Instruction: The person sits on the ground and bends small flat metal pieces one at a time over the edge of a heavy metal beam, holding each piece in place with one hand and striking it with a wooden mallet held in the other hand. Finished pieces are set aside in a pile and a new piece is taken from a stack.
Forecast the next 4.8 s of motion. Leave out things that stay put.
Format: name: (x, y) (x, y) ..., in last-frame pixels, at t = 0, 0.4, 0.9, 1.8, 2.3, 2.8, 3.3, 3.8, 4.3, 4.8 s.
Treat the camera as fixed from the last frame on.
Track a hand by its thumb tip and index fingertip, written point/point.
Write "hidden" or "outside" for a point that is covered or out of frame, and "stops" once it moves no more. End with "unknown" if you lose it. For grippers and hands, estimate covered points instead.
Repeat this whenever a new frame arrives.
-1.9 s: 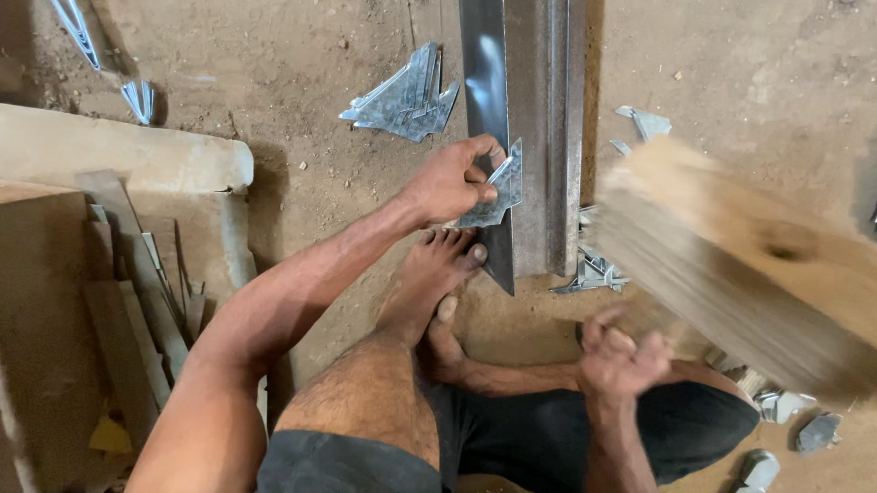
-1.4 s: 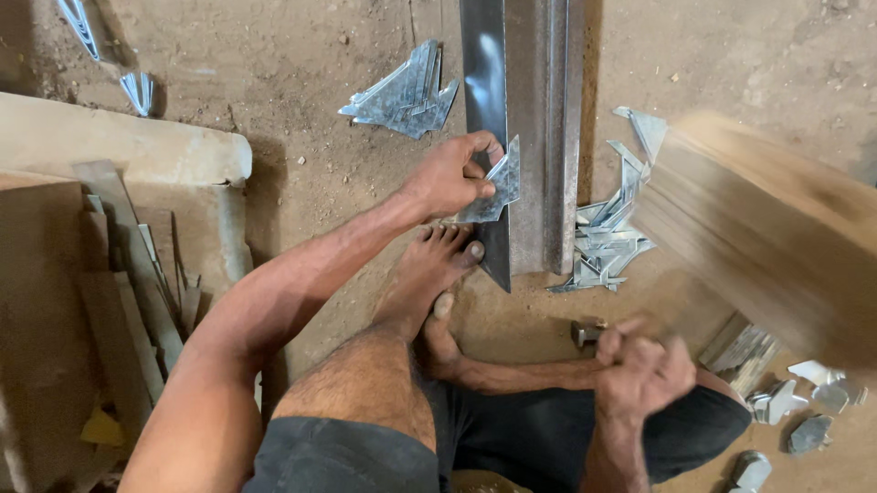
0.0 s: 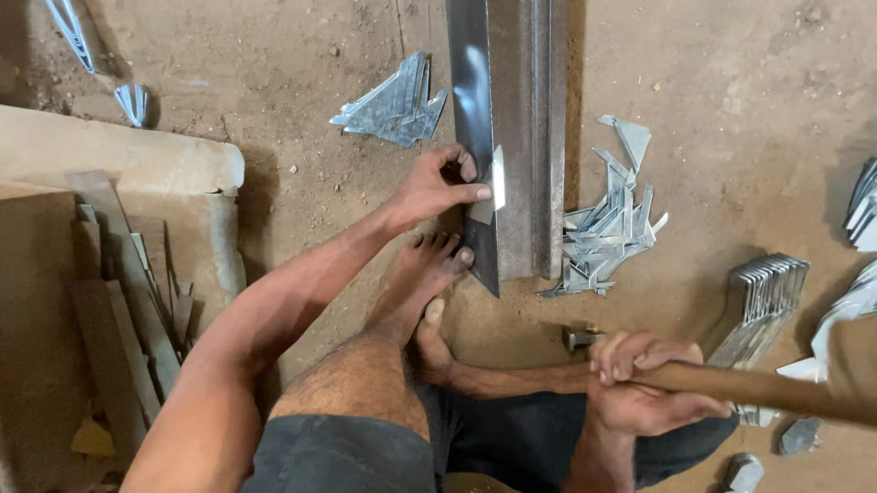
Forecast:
wooden mallet: (852, 370) (700, 221) (672, 209) (652, 206) (598, 227) (598, 227) (657, 225) (640, 258) (621, 192) (659, 183)
triangular sheet metal piece: (491, 185) (489, 185) (566, 169) (532, 164) (514, 174) (492, 186) (481, 164) stops
left hand: (488, 192)/(468, 179) (486, 191)/(468, 183) (534, 166)/(541, 148) (524, 149)/(526, 135) (502, 260)/(523, 245) (485, 192)/(486, 187) (471, 152)/(474, 153) stops
right hand: (708, 402)/(638, 358) (585, 279)/(553, 295) (603, 307)/(601, 305) (579, 304)/(579, 303) (547, 311)/(579, 286) (556, 278)/(590, 256) (600, 313)/(606, 309) (575, 314)/(597, 295) (588, 299)/(575, 314) (596, 292)/(575, 306)

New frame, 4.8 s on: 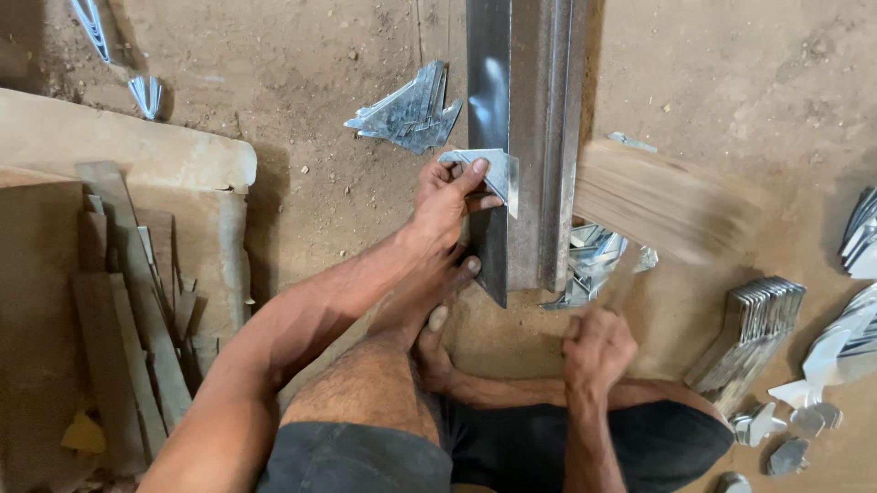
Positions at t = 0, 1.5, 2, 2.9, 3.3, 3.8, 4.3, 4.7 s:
wooden mallet: (665, 203) (642, 178) (623, 176) (686, 214) (679, 234) (656, 203) (724, 271) (576, 225)
triangular sheet metal piece: (493, 174) (499, 171) (494, 165) (554, 183) (553, 184) (554, 182) (615, 241) hidden
left hand: (483, 162)/(480, 165) (499, 169)/(481, 146) (498, 169)/(478, 143) (514, 221)/(525, 203) (521, 218)/(522, 205) (514, 218)/(523, 202) (558, 244)/(579, 226) (383, 106)/(387, 85)
right hand: (598, 306)/(576, 320) (602, 295)/(563, 298) (584, 275)/(559, 292) (610, 299)/(597, 309) (601, 299)/(598, 299) (604, 292)/(605, 283) (625, 336)/(614, 341) (548, 313)/(545, 310)

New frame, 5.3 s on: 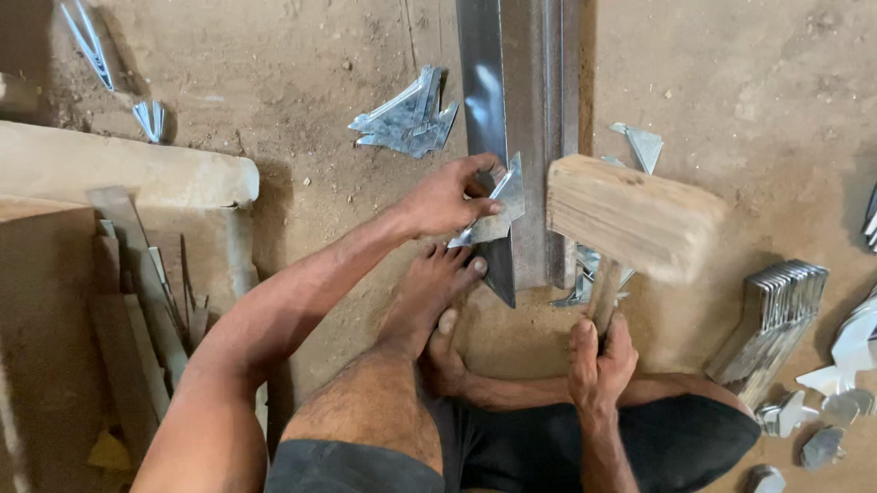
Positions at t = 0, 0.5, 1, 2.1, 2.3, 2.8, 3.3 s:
wooden mallet: (634, 219) (686, 227) (675, 200) (703, 265) (732, 199) (657, 202) (695, 206)
triangular sheet metal piece: (499, 207) (496, 206) (496, 204) (499, 196) (492, 199) (491, 200) (568, 170)
left hand: (499, 210)/(501, 178) (494, 208)/(498, 184) (492, 206)/(499, 183) (487, 205)/(479, 196) (490, 203)/(479, 196) (489, 198)/(475, 201) (548, 157)/(555, 142)
right hand: (591, 316)/(589, 319) (615, 328)/(602, 334) (616, 308)/(601, 316) (604, 310)/(578, 316) (632, 302)/(602, 311) (596, 288)/(569, 304) (639, 317)/(644, 302)

